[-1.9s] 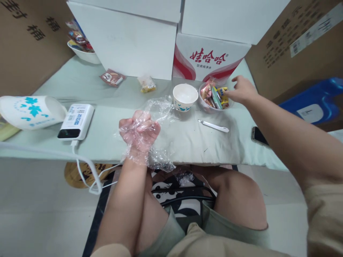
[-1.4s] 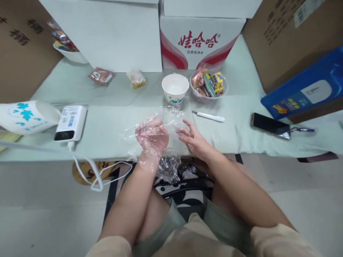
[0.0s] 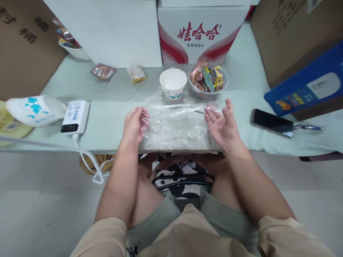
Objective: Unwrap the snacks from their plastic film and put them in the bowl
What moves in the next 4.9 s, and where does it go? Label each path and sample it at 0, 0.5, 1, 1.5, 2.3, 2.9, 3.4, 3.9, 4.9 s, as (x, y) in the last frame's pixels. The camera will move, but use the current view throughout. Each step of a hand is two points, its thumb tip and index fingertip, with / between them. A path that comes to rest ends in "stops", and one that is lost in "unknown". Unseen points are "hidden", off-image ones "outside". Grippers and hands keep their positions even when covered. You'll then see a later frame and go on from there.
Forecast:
clear plastic film: (174, 123) (173, 124) (176, 119) (174, 125) (173, 125) (176, 130) stops
left hand: (143, 105)/(144, 113) (139, 103)/(141, 112) (149, 107)/(145, 111) (143, 112)/(144, 119) (136, 110)/(134, 110) (144, 119)/(138, 123) (146, 110)/(139, 111) (154, 117)/(147, 105) (170, 120)/(175, 113)
right hand: (218, 107)/(216, 100) (202, 115)/(218, 100) (203, 116)/(209, 105) (200, 121)/(209, 107) (210, 116)/(207, 112) (212, 117)/(213, 118) (198, 122)/(207, 106) (199, 132)/(202, 120) (183, 118)/(181, 113)

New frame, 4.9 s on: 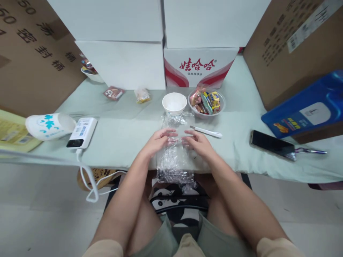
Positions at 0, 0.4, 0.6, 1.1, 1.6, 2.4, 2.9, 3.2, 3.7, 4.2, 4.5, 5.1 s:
clear plastic film: (176, 148) (174, 145) (175, 144) (174, 147) (174, 150) (172, 148) (177, 139) (177, 135) (178, 138) (178, 139) (184, 133) (195, 135)
left hand: (171, 139)/(176, 132) (171, 138)/(171, 130) (171, 139)/(170, 130) (167, 136)/(167, 133) (162, 138)/(167, 134) (163, 142)/(160, 124) (168, 137)/(168, 130) (171, 138)/(170, 134) (165, 137)/(165, 133) (169, 140)/(163, 124) (168, 132)/(162, 128) (196, 131)/(192, 129)
right hand: (184, 137)/(182, 132) (183, 139)/(180, 132) (186, 136)/(181, 131) (187, 147)/(182, 146) (190, 149)/(184, 145) (184, 147)/(185, 133) (184, 140)/(187, 136) (185, 139)/(187, 139) (191, 139)/(187, 135) (188, 141)/(193, 129) (193, 136)/(195, 137) (199, 132)/(200, 128)

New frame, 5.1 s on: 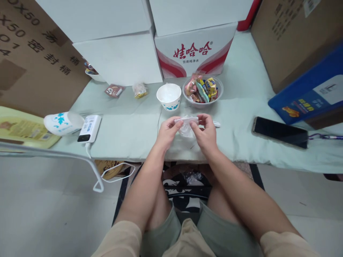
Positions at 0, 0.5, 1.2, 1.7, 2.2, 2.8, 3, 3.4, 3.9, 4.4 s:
clear plastic film: (186, 125) (199, 112) (164, 100) (163, 101) (165, 99) stops
clear plastic film: (139, 89) (139, 89) (139, 89) (139, 89) (139, 89) (135, 93) (134, 95) (174, 116) (166, 123) (171, 121)
yellow snack packet: (140, 93) (140, 93) (140, 93) (140, 93) (140, 93) (136, 97) (134, 98) (172, 118) (160, 118) (166, 117)
left hand: (185, 121)/(185, 120) (171, 117)/(170, 114) (157, 115)/(156, 118) (152, 115)/(151, 118) (155, 120)/(151, 127) (154, 119)/(147, 128) (147, 119)/(138, 129) (135, 115)/(139, 123) (159, 113)/(164, 115) (166, 113)/(168, 114)
right hand: (190, 122)/(193, 118) (195, 111)/(200, 111) (165, 103)/(162, 101) (162, 106)/(162, 106) (162, 97)/(160, 97) unknown

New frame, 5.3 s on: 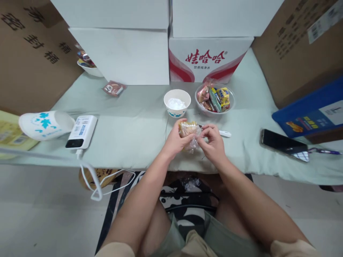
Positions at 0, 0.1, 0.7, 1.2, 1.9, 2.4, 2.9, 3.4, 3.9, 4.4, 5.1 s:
clear plastic film: (192, 134) (193, 135) (200, 134) (197, 136) (180, 125) (178, 118) (192, 130) (192, 133) (197, 146) (193, 145) (193, 149)
yellow snack packet: (189, 130) (189, 131) (196, 134) (193, 133) (179, 128) (177, 121) (192, 134) (194, 138) (195, 142) (193, 142) (197, 136)
white utility knife: (221, 133) (221, 133) (221, 133) (221, 133) (214, 125) (199, 134) (219, 131) stops
left hand: (197, 135)/(188, 122) (198, 136)/(188, 123) (200, 140)/(194, 128) (193, 131)/(180, 118) (185, 129)/(174, 122) (180, 122)/(169, 116) (186, 126)/(183, 128) (179, 129)/(177, 133) (180, 126)/(179, 126) (190, 139)/(187, 135) (184, 129)/(178, 132)
right hand: (196, 137)/(200, 139) (197, 138)/(199, 133) (200, 139)/(202, 124) (198, 138)/(202, 129) (216, 130)/(213, 134) (206, 135)/(204, 144) (206, 139)/(206, 125) (197, 141)/(200, 139) (193, 168)/(187, 158) (204, 152)/(194, 147) (198, 142)/(193, 135)

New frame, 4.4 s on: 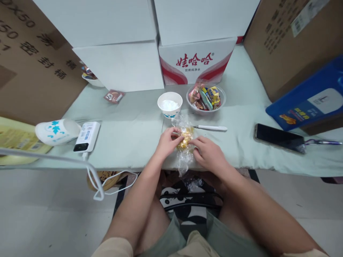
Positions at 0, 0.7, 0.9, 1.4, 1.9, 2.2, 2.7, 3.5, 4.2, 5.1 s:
clear plastic film: (184, 141) (183, 143) (178, 143) (174, 150) (172, 140) (165, 139) (160, 139) (164, 140) (180, 139) (170, 146)
yellow snack packet: (185, 139) (187, 133) (189, 134) (190, 129) (202, 108) (208, 99) (201, 100) (201, 105) stops
left hand: (183, 137)/(180, 133) (174, 127)/(169, 130) (164, 129)/(163, 130) (152, 130)/(152, 132) (148, 125)/(148, 126) (144, 124)/(142, 125) (143, 124)/(142, 124) (141, 123)/(147, 124) (157, 135)/(155, 130) (143, 142)/(143, 135)
right hand: (196, 148)/(187, 144) (189, 138)/(184, 132) (183, 139)/(189, 127) (191, 131)/(195, 119) (202, 112)/(207, 104) (208, 105)/(215, 95) (202, 102)/(201, 99) (185, 136)/(192, 125) (211, 131)/(206, 130) (200, 140)/(199, 138)

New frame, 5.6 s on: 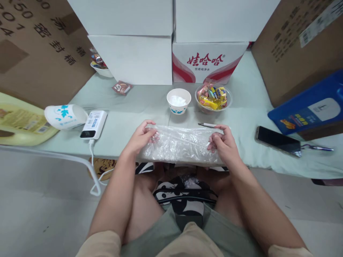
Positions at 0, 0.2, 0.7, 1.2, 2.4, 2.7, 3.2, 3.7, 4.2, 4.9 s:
clear plastic film: (180, 144) (181, 143) (184, 137) (172, 149) (181, 141) (184, 143) (175, 142) (176, 138) (180, 132) (183, 123)
left hand: (158, 131)/(155, 126) (158, 124)/(154, 119) (159, 121)/(154, 112) (164, 128)/(164, 116) (176, 137)/(176, 126) (181, 149)/(180, 128) (173, 130)/(169, 128) (173, 131)/(172, 127) (172, 130)/(170, 125) (165, 128)/(162, 126)
right hand: (211, 132)/(214, 129) (210, 136)/(216, 125) (214, 144)/(221, 121) (187, 141)/(186, 125) (189, 135)/(206, 119) (189, 136)/(198, 114) (186, 139)/(193, 121) (186, 134)/(188, 132) (191, 129)/(189, 125) (191, 128)/(196, 124)

